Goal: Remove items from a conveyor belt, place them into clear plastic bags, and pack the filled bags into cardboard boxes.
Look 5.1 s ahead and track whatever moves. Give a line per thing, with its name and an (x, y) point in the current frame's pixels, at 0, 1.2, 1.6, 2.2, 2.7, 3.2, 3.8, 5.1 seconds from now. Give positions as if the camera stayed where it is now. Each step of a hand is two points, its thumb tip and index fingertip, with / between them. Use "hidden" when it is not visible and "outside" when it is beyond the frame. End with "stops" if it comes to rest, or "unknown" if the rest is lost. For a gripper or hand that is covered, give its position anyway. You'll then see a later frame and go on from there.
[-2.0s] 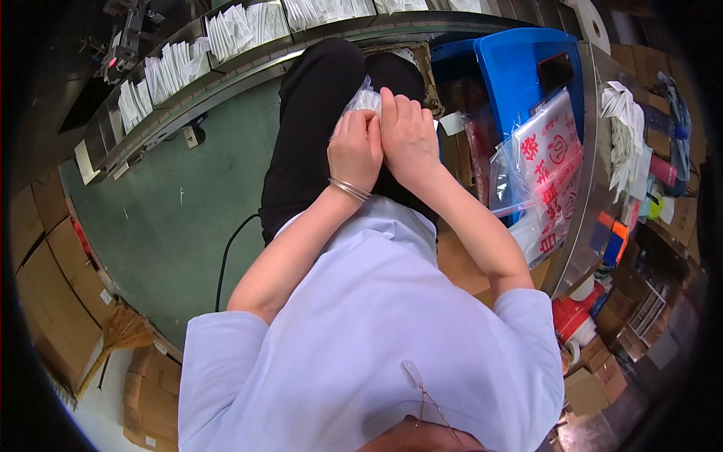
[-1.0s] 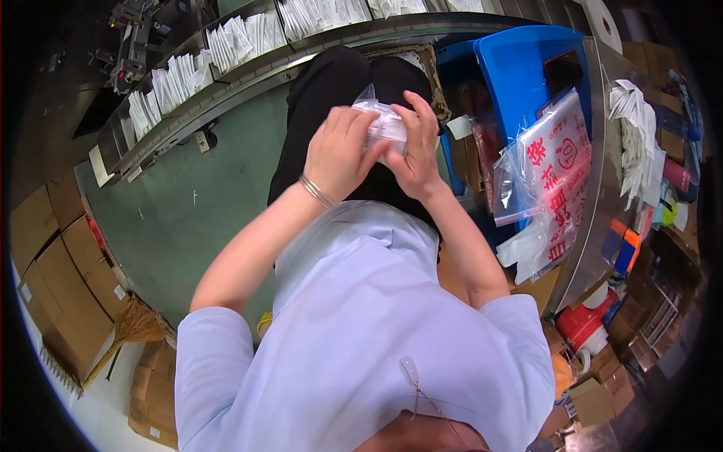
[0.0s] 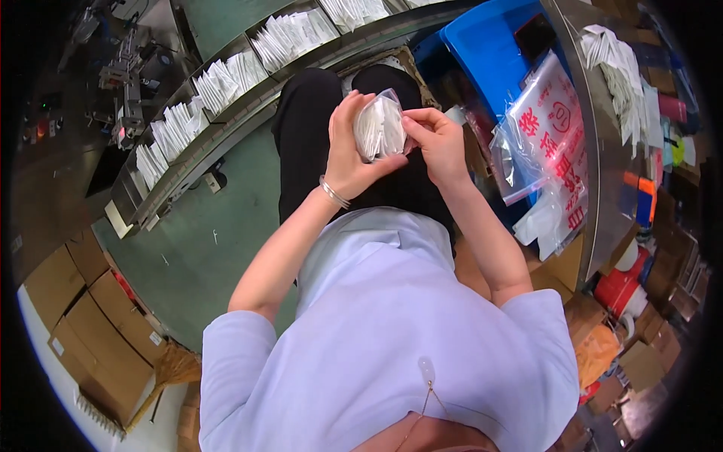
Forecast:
clear zip bag filled with white packets: (381, 127) (341, 117) (368, 141) (372, 158) (359, 139) (377, 157) (367, 153) (365, 148)
left hand: (403, 151)/(369, 102) (356, 141)/(353, 128) (369, 146)/(368, 137) (363, 173)/(361, 168) (354, 163)/(353, 156) (371, 134)/(370, 123) (339, 157)/(340, 162) (381, 188)/(388, 191)
right hand: (409, 119)/(405, 113) (364, 145)/(363, 140) (381, 167)/(385, 161) (373, 194)/(373, 186) (362, 164)/(368, 151) (371, 198)/(370, 192) (384, 193)/(389, 193) (380, 173)/(385, 173)

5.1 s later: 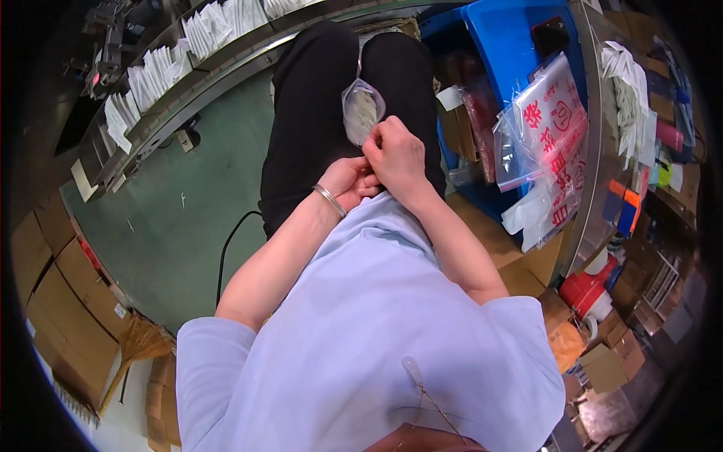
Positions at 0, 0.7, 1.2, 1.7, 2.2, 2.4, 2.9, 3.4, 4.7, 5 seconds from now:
clear zip bag filled with white packets: (363, 112) (359, 114) (365, 123) (399, 123) (479, 229) (483, 244) (466, 292) (513, 253) (492, 239) hidden
left hand: (374, 157)/(383, 160) (372, 151)/(380, 156) (379, 161)/(383, 166) (381, 152)/(379, 159) (480, 221)/(482, 208) (483, 246)/(488, 229) (472, 260)/(465, 250) (374, 80)/(366, 79) (336, 121)/(330, 122) (360, 81)/(358, 79)
right hand: (376, 140)/(382, 141) (365, 96)/(371, 96) (369, 74)/(375, 75) (426, 141)/(429, 135) (487, 240)/(505, 235) (490, 254)/(504, 254) (464, 299)/(463, 293) (505, 250)/(511, 263) (489, 224)/(495, 242) (486, 267)/(495, 276)

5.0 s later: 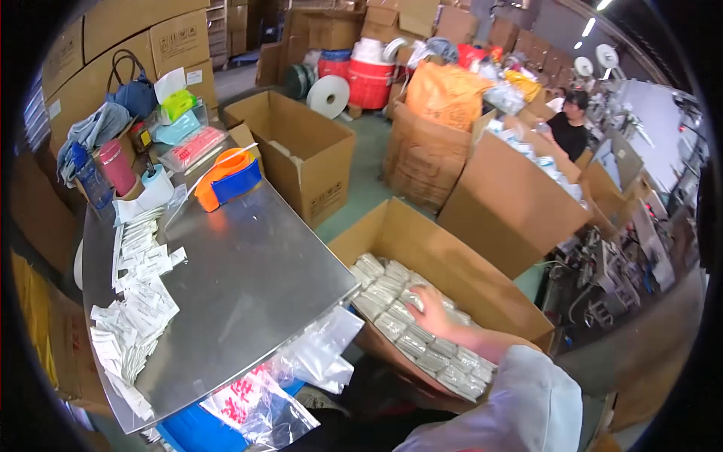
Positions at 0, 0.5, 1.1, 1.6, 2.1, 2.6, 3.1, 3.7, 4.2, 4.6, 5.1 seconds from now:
clear zip bag: hidden hidden hidden outside (276, 442) outside outside (283, 451) outside outside outside
left hand: (297, 446)/(296, 445) (296, 450)/(294, 449) (282, 449)/(276, 448) outside outside outside outside outside outside outside outside
right hand: (409, 306)/(413, 291) (361, 404)/(359, 401) (343, 451)/(343, 447) outside/(294, 451) outside outside outside outside outside outside outside

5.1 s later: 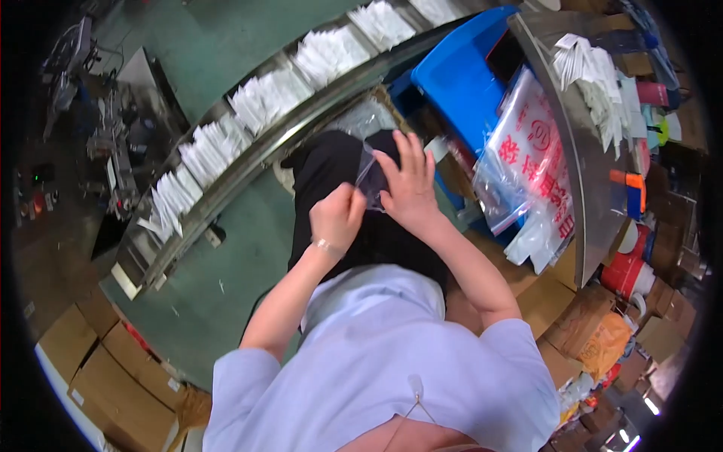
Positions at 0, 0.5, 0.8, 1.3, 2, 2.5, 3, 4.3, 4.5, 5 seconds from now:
clear zip bag: (371, 179) (377, 175) (367, 161) (364, 151) (385, 162) (385, 162) (385, 162) (385, 162) (385, 162) (376, 166)
thick stack of white packets: (438, 9) (438, 9) (432, 16) (434, 12) (454, 3) (489, 56) (487, 83) (461, 151) (445, 164) (405, 162)
left hand: (358, 191)/(353, 199) (357, 194)/(354, 199) (349, 187)/(347, 193) (343, 177)/(342, 182) outside/(371, 32) (467, 20)/(474, 39) (482, 61)/(482, 63) (408, 117)/(428, 114) (406, 161)/(409, 145) (401, 187)/(401, 179)
right hand: (391, 177)/(390, 161) (434, 12)/(459, 1) (419, 22)/(430, 13) (430, 14)/(440, 2) (467, 7)/outside (467, 83)/(504, 49) (460, 103)/(507, 70) (437, 172)/(462, 122) (436, 184)/(441, 141) (407, 182)/(413, 142)

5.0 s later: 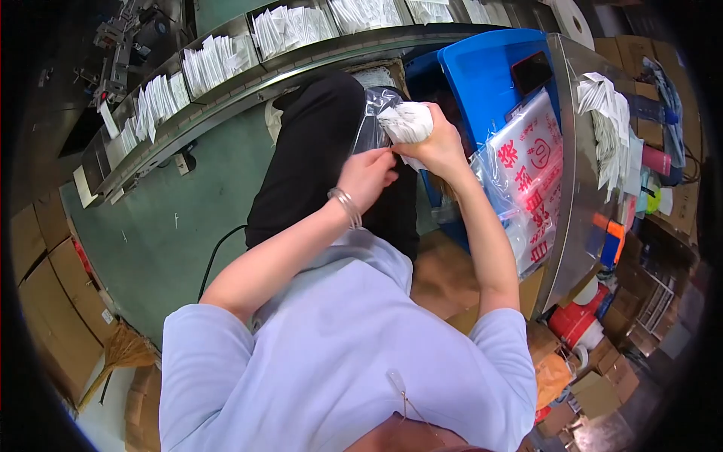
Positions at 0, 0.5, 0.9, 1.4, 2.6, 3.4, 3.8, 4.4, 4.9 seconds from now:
clear zip bag: (374, 122) (381, 110) (378, 109) (373, 105) (380, 141) (378, 171) (376, 173) (371, 172) (372, 156)
thick stack of white packets: (406, 124) (387, 138) (385, 117) (371, 111) (381, 141) (386, 173) (384, 173) (380, 171) (381, 156)
small stack of white packets: (486, 11) (486, 11) (486, 11) (486, 11) (486, 11) (486, 11) (486, 11) (469, 18) (465, 16)
left hand: (394, 149)/(394, 144) (368, 129)/(363, 132) (369, 127)/(365, 130) (369, 129)/(366, 131) (377, 159)/(373, 139) (370, 198)/(393, 143) (370, 201)/(384, 154) (358, 197)/(376, 157) (361, 182)/(375, 144)
right hand: (401, 147)/(418, 111) (393, 156)/(402, 118) (391, 139)/(399, 111) (379, 133)/(386, 115) (404, 162)/(380, 132) (432, 109)/(431, 99) (441, 1)/outside (463, 22)/(481, 21) (448, 1)/(452, 14)

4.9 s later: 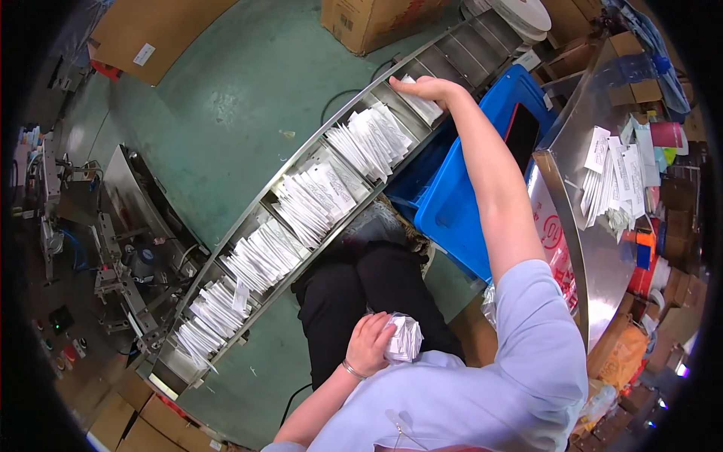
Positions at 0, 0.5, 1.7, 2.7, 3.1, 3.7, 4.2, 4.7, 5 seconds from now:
clear zip bag: (396, 338) (398, 336) (406, 368) (385, 356) (384, 346) (386, 358) (385, 365) (385, 362) (385, 351)
thick stack of white packets: (403, 338) (403, 337) (411, 368) (391, 357) (386, 344) (388, 356) (386, 362) (383, 359) (383, 347)
small stack of white packets: (420, 102) (422, 93) (488, 281) (430, 370) (415, 364) (406, 363) (405, 349) stops
left hand: (396, 347)/(395, 325) (402, 347)/(394, 320) (501, 261)/(497, 236) (391, 357)/(385, 355) (385, 348)/(383, 346) (382, 353)/(377, 356) (388, 361)/(386, 364) (395, 361)/(394, 365) (398, 359)/(394, 361)
right hand: (394, 94)/(405, 97) (410, 106)/(411, 87) (460, 277)/(466, 242) (437, 372)/(430, 349) (424, 357)/(416, 345) (421, 354)/(409, 348) (417, 345)/(400, 335) (415, 344)/(424, 336) (416, 340)/(424, 334)

